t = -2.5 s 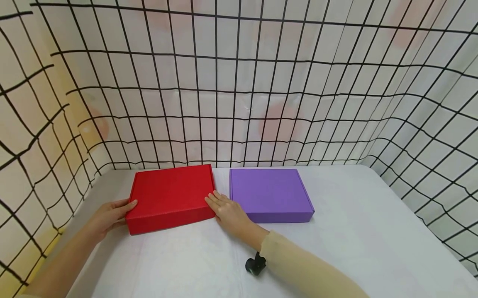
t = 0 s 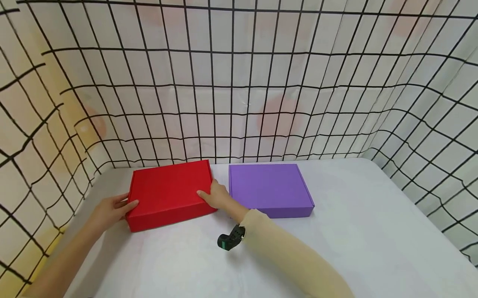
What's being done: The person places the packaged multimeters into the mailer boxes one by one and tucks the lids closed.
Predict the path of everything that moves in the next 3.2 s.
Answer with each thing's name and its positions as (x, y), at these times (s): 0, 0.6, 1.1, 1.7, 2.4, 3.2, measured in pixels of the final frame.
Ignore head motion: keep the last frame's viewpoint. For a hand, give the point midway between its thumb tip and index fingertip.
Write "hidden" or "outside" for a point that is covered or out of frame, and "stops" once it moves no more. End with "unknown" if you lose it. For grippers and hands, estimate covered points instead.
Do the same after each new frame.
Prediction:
left hand: (136, 198) (141, 212) stops

